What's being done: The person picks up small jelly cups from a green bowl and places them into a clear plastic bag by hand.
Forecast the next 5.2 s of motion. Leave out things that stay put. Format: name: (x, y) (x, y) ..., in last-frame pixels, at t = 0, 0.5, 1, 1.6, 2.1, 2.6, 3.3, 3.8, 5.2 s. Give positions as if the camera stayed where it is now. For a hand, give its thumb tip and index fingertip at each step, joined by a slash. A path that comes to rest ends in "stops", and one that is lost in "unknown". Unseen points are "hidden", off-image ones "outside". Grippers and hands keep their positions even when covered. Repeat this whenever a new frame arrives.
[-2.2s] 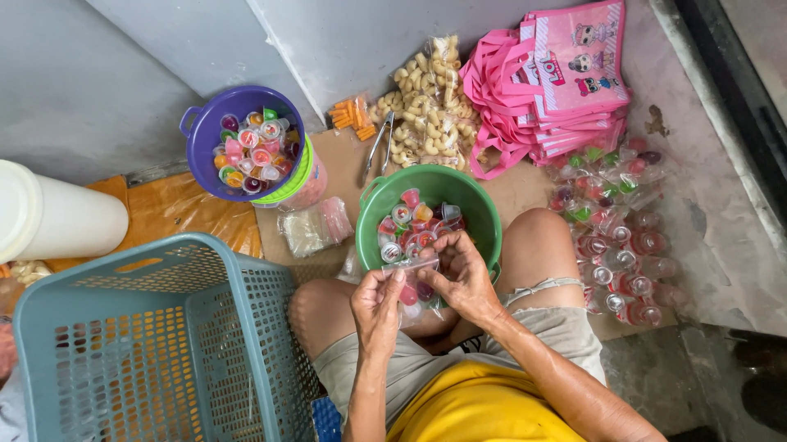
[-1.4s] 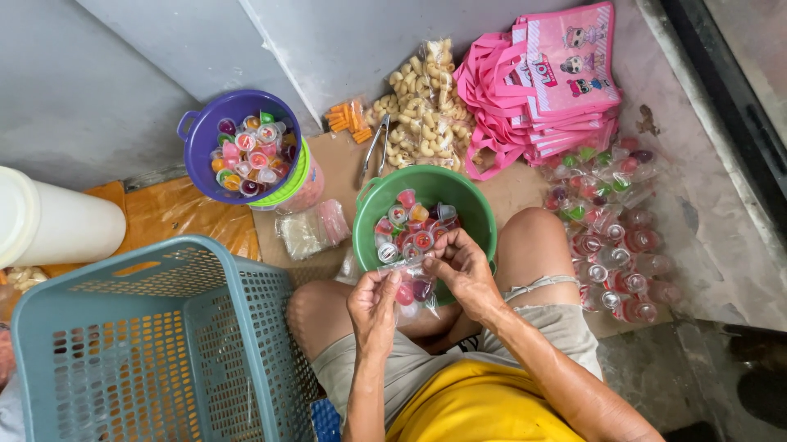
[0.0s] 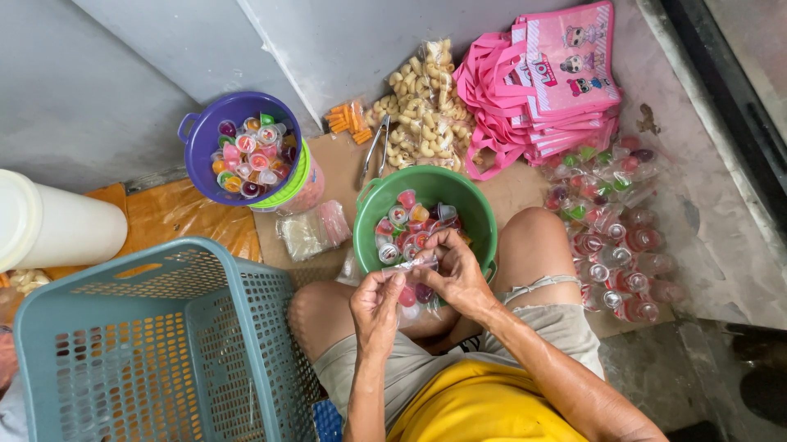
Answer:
clear plastic bag with pink, purple and white jelly cups: (414, 291) (413, 291) (414, 291) (414, 297) (412, 296) (408, 288) (618, 212) (585, 170) (585, 170)
left hand: (401, 274)/(405, 276) (397, 273)/(401, 273) (415, 279)/(386, 251) (400, 280)/(374, 258) (382, 278)/(362, 266) (380, 282)/(368, 276) (335, 271)/(326, 265) (334, 272)/(328, 258) (334, 272)/(332, 268)
right hand: (415, 273)/(426, 245) (424, 270)/(437, 248) (427, 268)/(439, 255) (427, 270)/(439, 259) (426, 267)/(438, 257) (426, 290)/(435, 234) (634, 211)/(639, 207) (664, 202)/(670, 196) (564, 277)/(565, 273)

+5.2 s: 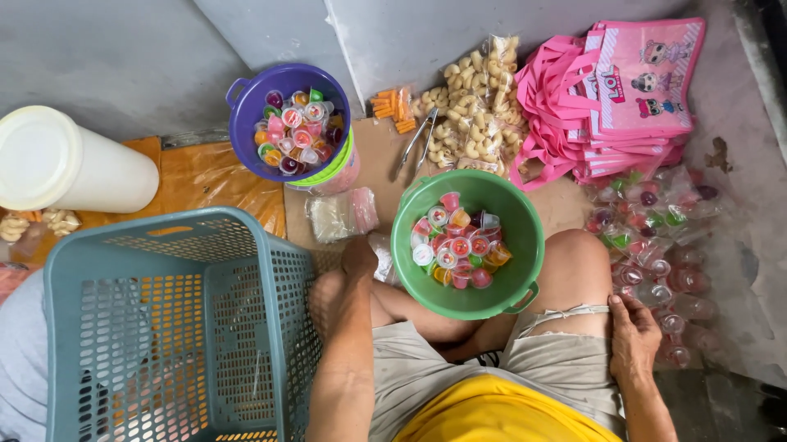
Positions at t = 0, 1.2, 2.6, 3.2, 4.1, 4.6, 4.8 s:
clear plastic bag: hidden (349, 247) (425, 327) (378, 305) (405, 317) (406, 305) (406, 307)
white jelly cup: (423, 254) (423, 254) (423, 254) (423, 272) (424, 302) (422, 295) (404, 296)
left hand: (366, 254)/(364, 250) (347, 252)/(340, 248) (445, 343)/(423, 311) (393, 312)/(379, 300) (423, 328)/(402, 303) (403, 322)/(392, 314) (408, 322)/(388, 315)
right hand: (617, 302)/(618, 298) (633, 305)/(652, 295) (458, 340)/(460, 291) (435, 261)/(427, 246) (449, 318)/(448, 311) (446, 313)/(443, 310) (451, 315)/(422, 305)

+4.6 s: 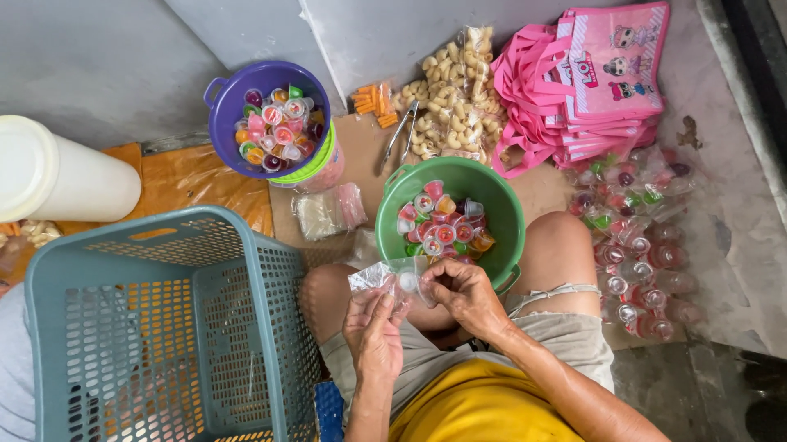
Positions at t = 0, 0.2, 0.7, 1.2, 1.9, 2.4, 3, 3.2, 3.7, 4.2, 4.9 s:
clear plastic bag: (389, 285) (389, 287) (378, 278) (375, 278) (398, 285) (409, 287) (409, 283) (412, 287) (408, 289) stops
white jelly cup: (407, 281) (389, 284) (372, 279) (368, 279) (393, 283) (406, 284) (403, 282) (403, 286) (399, 285) (404, 285) (398, 288)
pink jelly cup: (405, 226) (405, 226) hidden hidden (438, 267) (429, 288) (422, 292) (421, 298) stops
left hand: (387, 302)/(376, 294) (392, 301)/(372, 297) (380, 294)/(361, 273) (377, 291)/(359, 277) (401, 298)/(380, 282) (412, 299)/(393, 280) (408, 299)/(394, 275) (407, 301)/(397, 274) (420, 310)/(400, 272) (391, 299)/(393, 276) (412, 307)/(392, 277)
right hand: (428, 290)/(424, 286) (433, 293)/(404, 284) (405, 224)/(411, 211) (417, 233)/(419, 225) (456, 261)/(453, 270) (441, 281)/(442, 277) (437, 299)/(434, 299) (444, 301)/(432, 303) (438, 305)/(417, 297) (430, 310)/(422, 291) (431, 303)/(421, 299)

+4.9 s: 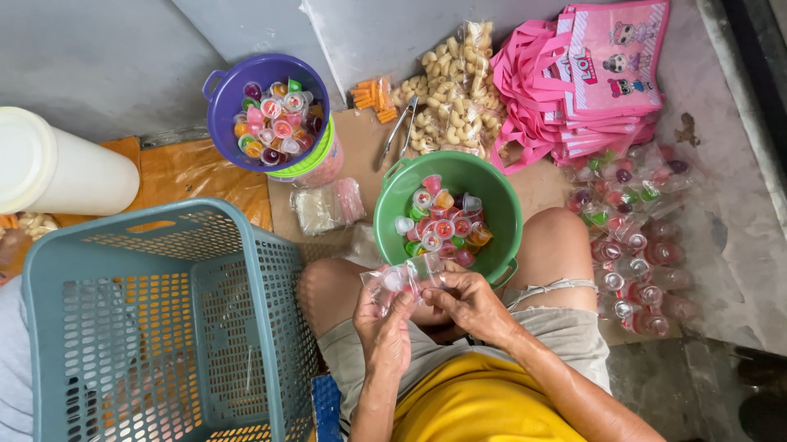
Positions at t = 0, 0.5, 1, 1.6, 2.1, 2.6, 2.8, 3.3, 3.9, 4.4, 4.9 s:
clear plastic bag: (400, 282) (382, 274) (381, 273) (397, 275) (398, 278) (401, 281) (400, 283) (402, 283) (402, 288) (434, 287) (433, 276)
white jelly cup: (393, 280) (369, 276) (367, 276) (382, 279) (389, 278) (391, 279) (393, 282) (394, 283) (396, 290) hidden hidden
pink jelly cup: (412, 292) (389, 290) (387, 286) (400, 289) (406, 290) (407, 295) (401, 298) (400, 299) (408, 300) (448, 294) (449, 284)
orange jelly cup: (443, 199) (443, 199) (442, 222) (441, 253) (426, 268) (418, 277) (420, 277) (418, 281) (415, 282) (433, 284) (430, 280)
left hand: (408, 299)/(388, 270) (380, 292)/(364, 279) (380, 289)/(365, 275) (393, 292)/(382, 278) (399, 291)/(387, 275) (407, 295)/(394, 277) (414, 299)/(395, 274) (416, 301)/(396, 278) (421, 305)/(397, 274) (431, 285)/(425, 261) (420, 267)/(425, 266)
right hand: (427, 295)/(416, 291) (454, 212)/(454, 203) (437, 202)/(441, 185) (449, 263)/(441, 248) (438, 269)/(430, 267) (433, 279)/(428, 269) (436, 275)/(438, 268) (434, 278)/(436, 274) (438, 278)/(431, 274) (438, 263)/(431, 249) (457, 251)/(459, 240)

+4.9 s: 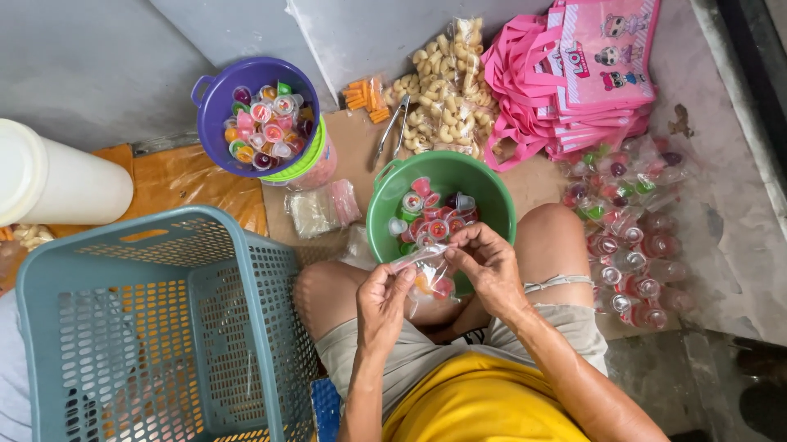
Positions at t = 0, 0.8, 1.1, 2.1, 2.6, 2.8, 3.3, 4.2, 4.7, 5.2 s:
clear plastic bag: (427, 279) (420, 299) (420, 302) (423, 287) (426, 291) (429, 291) stops
white jelly cup: hidden (411, 313) (411, 315) (418, 303) (422, 305) (425, 305) stops
pink jelly cup: (443, 286) (431, 309) (431, 313) (440, 297) (443, 298) (446, 298) stops
orange jelly cup: (423, 282) (414, 295) (414, 297) (421, 288) (424, 291) (426, 291) stops
left hand: (413, 270)/(418, 268) (411, 280)/(410, 288) (412, 284)/(412, 289) (401, 278)/(415, 286) (404, 278)/(418, 283) (408, 277)/(419, 290) (411, 277)/(422, 290) (420, 281)/(429, 292) (416, 281)/(427, 290) (417, 279)/(424, 277)
right hand: (450, 253)/(452, 241) (432, 274)/(426, 268) (430, 282)/(424, 274) (446, 259)/(454, 248) (443, 263)/(453, 243) (442, 262)/(454, 242) (439, 265)/(451, 241) (431, 274)/(441, 244) stops

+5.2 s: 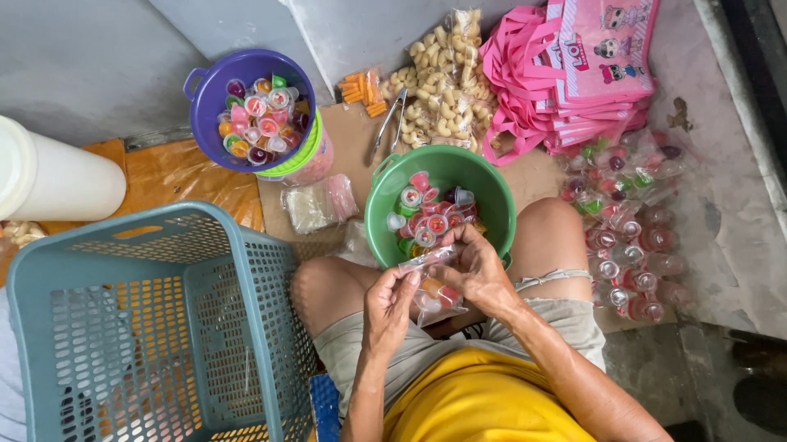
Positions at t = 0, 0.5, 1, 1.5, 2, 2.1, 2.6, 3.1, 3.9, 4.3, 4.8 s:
clear plastic bag: (434, 289) (435, 292) (435, 295) (434, 293) (435, 295) (437, 295) (442, 287) (444, 285) (431, 282) (447, 277) (496, 275)
orange jelly cup: (432, 286) (431, 287) (433, 290) (433, 293) (431, 295) (434, 295) (436, 286) (441, 291) (431, 288) (436, 284) (492, 284)
left hand: (417, 276)/(423, 274) (414, 277)/(420, 271) (416, 279)/(420, 271) (416, 277)/(420, 276) (413, 279)/(418, 280) (415, 283)/(420, 282) (412, 279)/(416, 278) (428, 278)/(411, 257) (398, 272)/(385, 265) (446, 313)/(409, 245) (499, 313)/(475, 261)
right hand: (430, 272)/(441, 243) (427, 273)/(438, 244) (426, 274)/(436, 244) (432, 275)/(442, 245) (455, 270)/(466, 242) (458, 270)/(472, 247) (463, 252)/(466, 234) (447, 260)/(461, 241) (446, 255)/(456, 241) (478, 247)/(478, 236) (507, 294)/(509, 260)

